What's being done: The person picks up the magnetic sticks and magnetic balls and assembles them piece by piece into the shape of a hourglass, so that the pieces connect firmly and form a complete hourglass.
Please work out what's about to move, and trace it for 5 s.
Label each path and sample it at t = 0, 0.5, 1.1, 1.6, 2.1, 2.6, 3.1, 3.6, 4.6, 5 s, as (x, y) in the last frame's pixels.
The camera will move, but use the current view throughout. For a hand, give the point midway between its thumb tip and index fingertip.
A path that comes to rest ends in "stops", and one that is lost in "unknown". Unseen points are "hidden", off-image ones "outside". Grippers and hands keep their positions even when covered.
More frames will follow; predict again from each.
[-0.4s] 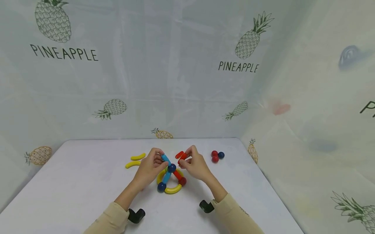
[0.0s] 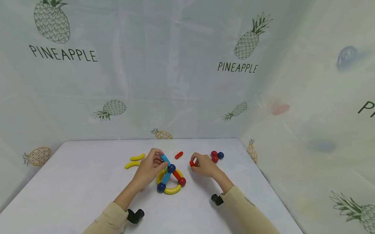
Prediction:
red magnetic ball: (214, 159) (215, 159) (215, 159) (215, 159) (214, 161) (204, 156) (184, 151) (176, 152) (173, 153) (172, 153)
left hand: (165, 161) (166, 161) (172, 161) (172, 162) (172, 161) (172, 161) (171, 160) (171, 158) (171, 154) (171, 155)
right hand: (191, 167) (197, 167) (216, 162) (217, 162) (215, 163) (204, 158) (184, 153) (177, 154) stops

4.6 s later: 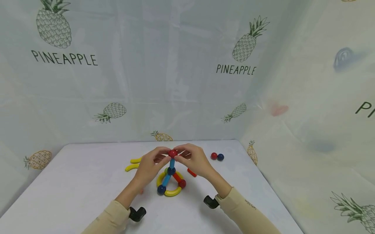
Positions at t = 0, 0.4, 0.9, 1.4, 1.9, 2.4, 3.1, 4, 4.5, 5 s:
light blue magnetic stick: (172, 163) (172, 163) (170, 163) (167, 163) (166, 163) stops
red magnetic stick: (192, 173) (192, 173) (192, 173) (192, 172) (191, 172) (188, 167) (175, 160) (173, 162) stops
red magnetic ball: (173, 154) (172, 154) (168, 154) (163, 154) (161, 154) (160, 155) (158, 156) stops
left hand: (170, 156) (171, 156) (167, 156) (162, 155) (160, 156) (159, 156) (158, 157) (156, 158) stops
right hand: (174, 156) (176, 157) (188, 165) (192, 172) (191, 174) (186, 169) (176, 161) (172, 164) stops

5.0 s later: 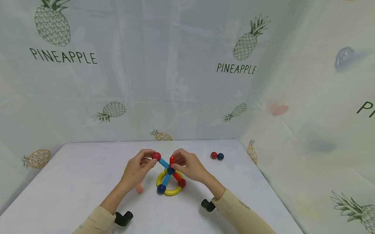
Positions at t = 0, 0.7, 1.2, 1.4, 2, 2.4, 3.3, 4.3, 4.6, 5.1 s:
dark blue magnetic ball: (220, 156) (220, 156) (221, 156) (220, 156) (220, 155) (205, 150) (175, 153) stops
right hand: (172, 164) (193, 158) (221, 157) (222, 159) (221, 158) (206, 153) (175, 156) stops

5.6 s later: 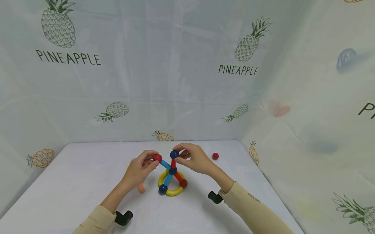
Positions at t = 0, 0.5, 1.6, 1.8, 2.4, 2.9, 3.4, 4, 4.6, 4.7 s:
magnetic pyramid assembly with yellow ring base: (173, 181) (173, 181) (172, 182) (171, 182) (168, 181) (165, 179) (159, 175) (155, 172) stops
light blue magnetic stick: (166, 165) (166, 165) (165, 165) (164, 164) (161, 161) (159, 160) (153, 157) (149, 154) stops
red magnetic stick: (173, 164) (173, 164) (174, 164) (172, 164) (169, 163) (166, 161) (160, 157) (156, 154) stops
red magnetic ball: (158, 159) (158, 159) (157, 158) (156, 156) (155, 153) (152, 152) (146, 149) (141, 147) stops
dark blue magnetic ball: (175, 155) (175, 154) (174, 155) (173, 155) (170, 154) (167, 152) (161, 148) (156, 146) stops
left hand: (158, 160) (157, 160) (158, 159) (157, 157) (156, 155) (152, 153) (145, 150) (141, 147) stops
right hand: (174, 158) (174, 157) (175, 158) (174, 157) (174, 157) (165, 177) (160, 180) (146, 186) (143, 197) (144, 198)

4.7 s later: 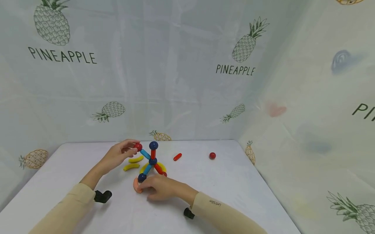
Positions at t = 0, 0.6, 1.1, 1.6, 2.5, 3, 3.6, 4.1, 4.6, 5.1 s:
peach curved magnetic stick: (136, 186) (138, 190) (140, 192) (143, 195) (154, 186) (157, 148) (149, 133) (150, 133) (151, 132) (149, 137)
right hand: (141, 198) (144, 199) (140, 199) (141, 198) (153, 191) (156, 154) (149, 138) stops

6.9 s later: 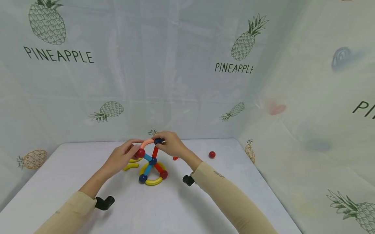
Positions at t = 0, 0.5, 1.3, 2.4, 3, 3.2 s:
right hand: (153, 144) (152, 144) (159, 142) (175, 158) (177, 163) (177, 165)

